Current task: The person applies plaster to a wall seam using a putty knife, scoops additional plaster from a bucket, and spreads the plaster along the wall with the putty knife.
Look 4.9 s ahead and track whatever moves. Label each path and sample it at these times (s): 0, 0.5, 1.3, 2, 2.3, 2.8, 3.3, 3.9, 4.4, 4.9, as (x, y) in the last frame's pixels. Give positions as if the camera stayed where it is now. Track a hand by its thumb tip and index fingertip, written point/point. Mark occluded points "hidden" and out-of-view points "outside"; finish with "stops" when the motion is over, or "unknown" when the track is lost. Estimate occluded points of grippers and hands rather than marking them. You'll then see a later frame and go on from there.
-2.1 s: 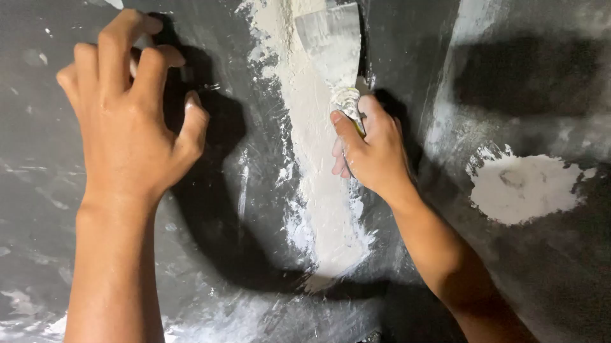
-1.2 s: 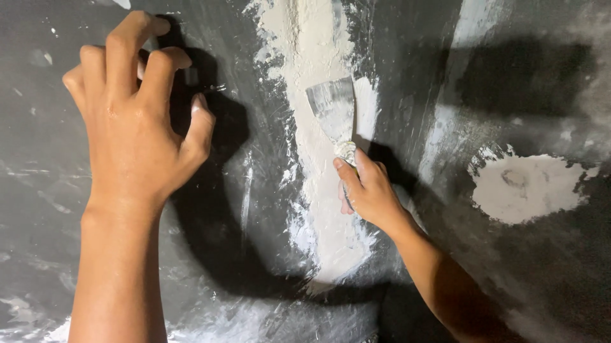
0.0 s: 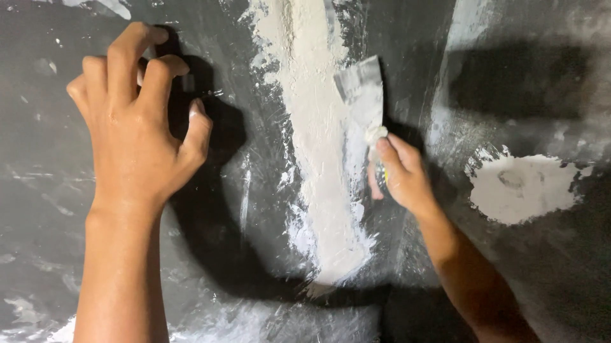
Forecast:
putty knife with yellow and black handle: (370, 119) (352, 42) (360, 126) (342, 105) (369, 114) (387, 14) (376, 34) (380, 108) (350, 98) (349, 116)
left hand: (187, 121)/(179, 85) (183, 121)/(176, 84) (191, 114)/(178, 81) (193, 113)/(179, 79) (195, 110)/(181, 73) (204, 118)/(185, 82) (195, 117)/(177, 78) (182, 121)/(171, 81) (179, 119)/(166, 75) (176, 117)/(164, 78)
right hand: (381, 140)/(362, 148) (355, 65)/(355, 83) (373, 140)/(364, 155) (349, 127)/(346, 148) (383, 129)/(365, 140) (410, 24)/(413, 57) (389, 56)/(395, 84) (401, 116)/(398, 146) (360, 115)/(359, 127) (365, 131)/(355, 144)

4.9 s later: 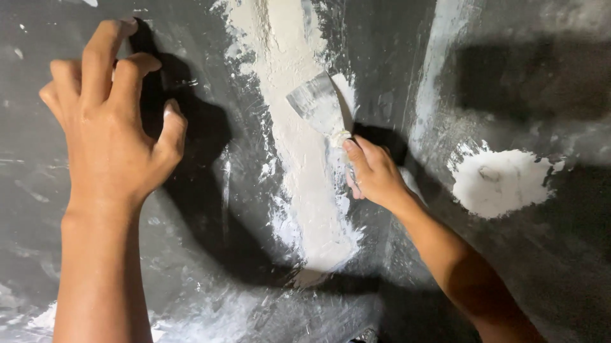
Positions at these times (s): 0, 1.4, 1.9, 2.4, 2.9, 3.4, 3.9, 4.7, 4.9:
putty knife with yellow and black handle: (332, 129) (249, 85) (262, 81) (259, 67) (269, 44) (271, 49) (280, 30) (291, 16) (290, 24)
left hand: (162, 123)/(150, 87) (223, 130)/(205, 125) (246, 116)/(223, 108) (244, 104)/(222, 91) (244, 80)/(227, 60) (248, 97)/(228, 88) (269, 67)/(245, 57) (277, 62)/(255, 48) (269, 64)/(250, 57)
right hand: (347, 143)/(338, 155) (232, 104)/(221, 101) (239, 94)/(225, 105) (234, 84)/(217, 91) (250, 52)/(230, 64) (260, 62)/(247, 75) (259, 38)/(239, 48) (275, 31)/(251, 34) (275, 34)/(249, 44)

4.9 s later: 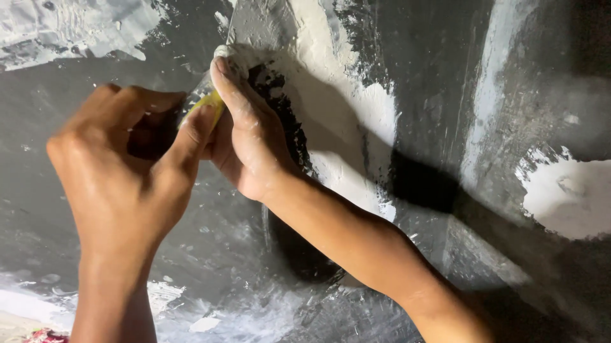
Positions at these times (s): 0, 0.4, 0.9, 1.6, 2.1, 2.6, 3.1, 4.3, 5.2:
putty knife with yellow and black handle: (239, 50) (224, 65) (225, 31) (195, 120) (339, 101) (349, 49) (346, 42) (311, 44) (367, 32)
left hand: (194, 111)/(174, 102) (181, 130)/(151, 128) (179, 91)/(157, 71) (194, 202)/(175, 186) (189, 192)/(184, 189) (204, 201)/(195, 188) (198, 197)/(189, 189) (198, 198)/(190, 190) (207, 149)/(198, 139)
right hand: (222, 64)/(205, 72) (203, 86)/(183, 78) (207, 45)/(186, 61) (188, 157)/(181, 161) (357, 108)/(361, 123) (381, 48)/(392, 53) (391, 53)/(403, 60) (411, 48)/(429, 53) (410, 51)/(429, 57)

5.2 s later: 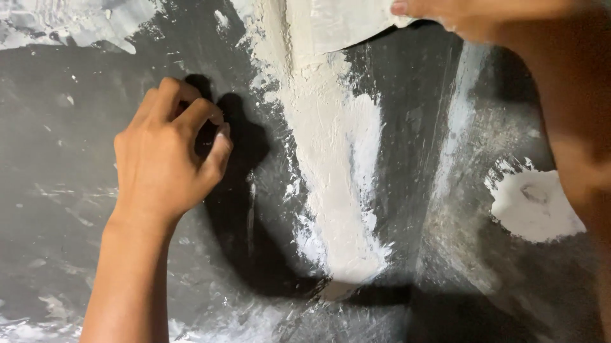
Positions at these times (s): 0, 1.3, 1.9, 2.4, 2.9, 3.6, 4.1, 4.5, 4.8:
putty knife with yellow and black handle: (372, 16) (366, 94) (342, 134) (375, 127) (368, 149) (377, 140) (431, 204) (494, 289) outside
left hand: (224, 131)/(214, 120) (234, 132)/(223, 122) (235, 137)/(226, 128) (240, 142)/(232, 133) (256, 137)/(248, 134) (257, 160)/(254, 156) (344, 219)/(346, 210) (415, 238)/(417, 230) (500, 289)/(508, 284)
right hand: (417, 32)/(432, 38) (378, 119)/(371, 129) (350, 152)/(343, 152) (389, 145)/(371, 151) (375, 172)/(369, 175) (385, 162)/(386, 169) (438, 224)/(434, 226) (481, 310)/(496, 308) outside

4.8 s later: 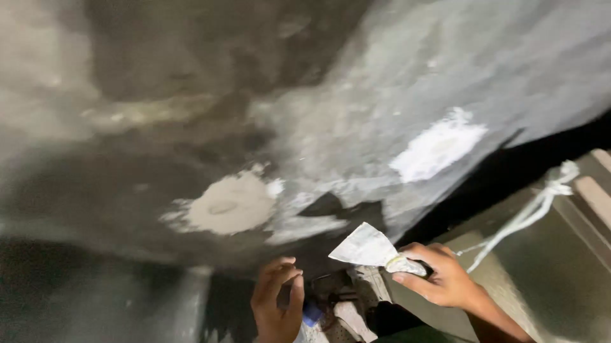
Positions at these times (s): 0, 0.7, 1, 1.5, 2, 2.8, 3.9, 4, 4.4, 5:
putty knife with yellow and black handle: (384, 255) outside outside outside outside outside outside outside outside outside
left hand: (299, 276)/(296, 270) (544, 213)/(559, 204) (598, 226)/outside (573, 225)/(588, 219) outside outside outside outside outside outside
right hand: (397, 278)/(395, 262) outside outside outside outside outside outside outside outside outside

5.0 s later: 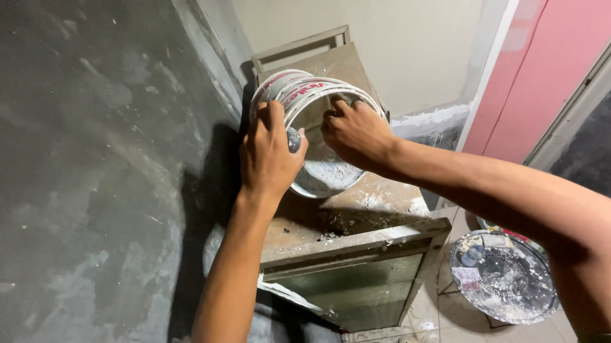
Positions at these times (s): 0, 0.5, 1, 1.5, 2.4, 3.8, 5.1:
putty knife with yellow and black handle: (342, 103) hidden hidden hidden (326, 142) (317, 152) (314, 140)
white plaster bucket with red label: (319, 131) (320, 133) (322, 138) (321, 136) (320, 133) (316, 125) (322, 119)
left hand: (304, 131)/(279, 108) (305, 130)/(281, 110) (302, 132)/(279, 107) (300, 131)/(277, 107) (298, 129)/(274, 109) (296, 122)/(271, 106) (296, 116)/(271, 108)
right hand: (342, 137)/(338, 131) (327, 149)/(337, 143) (326, 174)/(318, 167) (322, 171)/(302, 161) (324, 149)/(320, 135) (325, 162)/(324, 146) (317, 147)/(325, 136)

